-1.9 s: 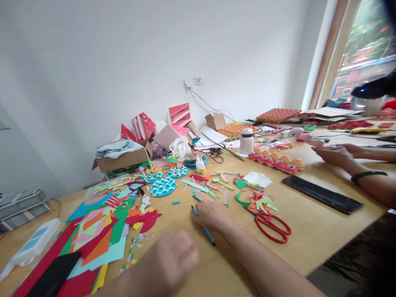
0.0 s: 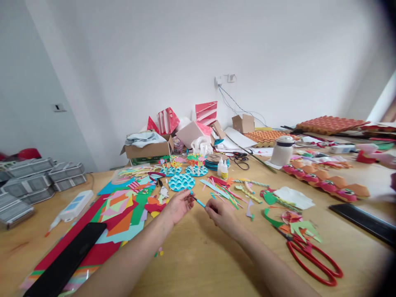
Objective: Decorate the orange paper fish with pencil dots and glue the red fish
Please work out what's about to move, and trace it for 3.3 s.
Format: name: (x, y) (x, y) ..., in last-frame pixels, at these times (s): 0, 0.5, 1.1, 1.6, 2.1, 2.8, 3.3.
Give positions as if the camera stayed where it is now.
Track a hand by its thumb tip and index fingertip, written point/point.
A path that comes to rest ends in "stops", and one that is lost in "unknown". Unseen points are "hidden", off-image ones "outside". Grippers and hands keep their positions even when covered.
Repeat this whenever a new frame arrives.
blue marker pen: (205, 207) (209, 201) (206, 205) (204, 211) (203, 210) (195, 225) (195, 226)
small blue marker cap: (190, 193) (188, 191) (186, 195) (192, 206) (194, 205) (183, 220) (183, 220)
right hand: (208, 208)/(208, 214) (210, 203)/(211, 207) (209, 206)/(208, 209) (208, 212)/(207, 216) (206, 212)/(205, 216) (201, 223)/(200, 225) (201, 223)/(199, 225)

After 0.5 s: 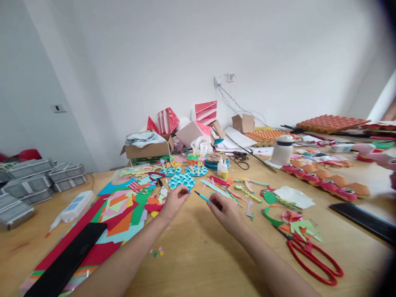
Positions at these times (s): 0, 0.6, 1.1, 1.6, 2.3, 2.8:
blue marker pen: (209, 201) (206, 205) (204, 211) (203, 210) (195, 224) (195, 225)
small blue marker cap: (188, 191) (186, 195) (192, 206) (194, 205) (183, 219) (183, 220)
left hand: (192, 194)/(189, 193) (188, 198)/(189, 197) (189, 206)/(191, 209) (192, 199)/(196, 195) (220, 190)/(220, 184) unknown
right hand: (210, 203)/(211, 207) (209, 206)/(208, 209) (208, 212)/(207, 216) (206, 211)/(205, 216) (201, 222)/(200, 225) (201, 223)/(199, 225)

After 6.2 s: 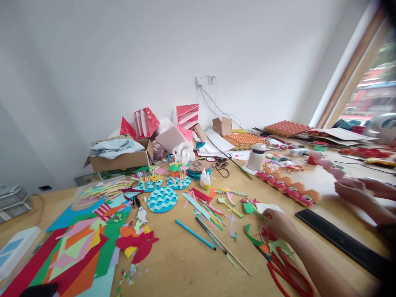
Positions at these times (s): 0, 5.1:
right hand: (265, 217)/(263, 219) (224, 215)/(226, 220)

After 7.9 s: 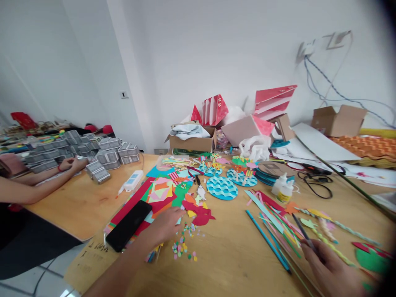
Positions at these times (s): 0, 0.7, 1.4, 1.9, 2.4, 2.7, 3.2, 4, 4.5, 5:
dark grey pencil: (307, 238) (306, 239) (305, 239) (302, 240) (300, 241) (300, 241) (299, 238) stops
large red paper fish: (202, 216) (205, 216) (242, 243) (242, 251) stops
small red paper fish: hidden hidden (190, 206) (191, 205) (192, 204) (203, 194) (224, 214) stops
small red paper fish: hidden hidden (202, 211) (202, 211) (202, 211) (202, 211) (202, 210) (202, 209) (203, 195) (227, 204)
left hand: (179, 226)/(186, 215) (201, 225)/(202, 217) (234, 247)/(236, 238) (196, 212)/(202, 208) (194, 205)/(191, 203) (202, 200)/(202, 198) (219, 209)/(226, 203) (198, 216)/(201, 208) (207, 202)/(206, 199) (224, 210)/(230, 203)
right hand: (301, 245)/(304, 248) (299, 245)/(299, 246) (299, 244)/(298, 246) (295, 244)/(294, 246) (291, 243)/(293, 248) stops

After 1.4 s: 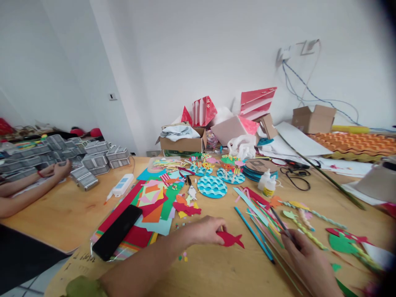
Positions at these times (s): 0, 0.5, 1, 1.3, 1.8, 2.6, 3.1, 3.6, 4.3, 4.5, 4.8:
dark grey pencil: (285, 229) (284, 231) (281, 232) (281, 232) (280, 230) (280, 230) (279, 230) (278, 229) (275, 230) stops
small red paper fish: (180, 207) (181, 206) (183, 205) (193, 194) (214, 212) stops
small red paper fish: (192, 211) (192, 211) (192, 211) (192, 211) (192, 211) (193, 209) (193, 195) (217, 202) (214, 205) stops
left hand: (223, 244)/(225, 235) (187, 212)/(192, 208) (185, 206)/(182, 204) (192, 200)/(193, 198) (209, 208)/(216, 202) (189, 216)/(192, 209) (197, 202)/(196, 198) (214, 209)/(220, 201) (178, 202)/(184, 200) (178, 204)/(183, 199) (182, 201)/(182, 198)
right hand: (280, 235)/(281, 237) (277, 235)/(277, 238) (274, 235)/(275, 239) (274, 234)/(274, 238) (276, 232)/(276, 238) (274, 234)/(275, 240) (273, 233)/(275, 240) (274, 234)/(276, 240) (271, 234)/(273, 241) stops

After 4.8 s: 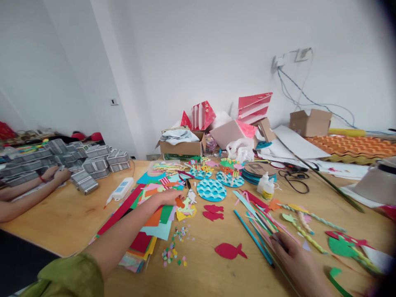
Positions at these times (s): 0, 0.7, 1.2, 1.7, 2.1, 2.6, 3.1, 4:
orange dotted paper fish: (179, 202) (188, 210) (189, 206) (189, 206) (189, 206) (189, 206) (189, 206) hidden
yellow paper fish: (186, 213) (186, 213) (186, 213) (186, 213) (186, 213) (188, 203) (185, 196) (186, 200)
left hand: (181, 205)/(182, 201) (183, 212)/(189, 207) (183, 212)/(187, 207) (179, 213)/(184, 215) (183, 218)/(186, 211) (180, 208)/(185, 208) (181, 191)/(178, 194) (175, 201)/(182, 202)

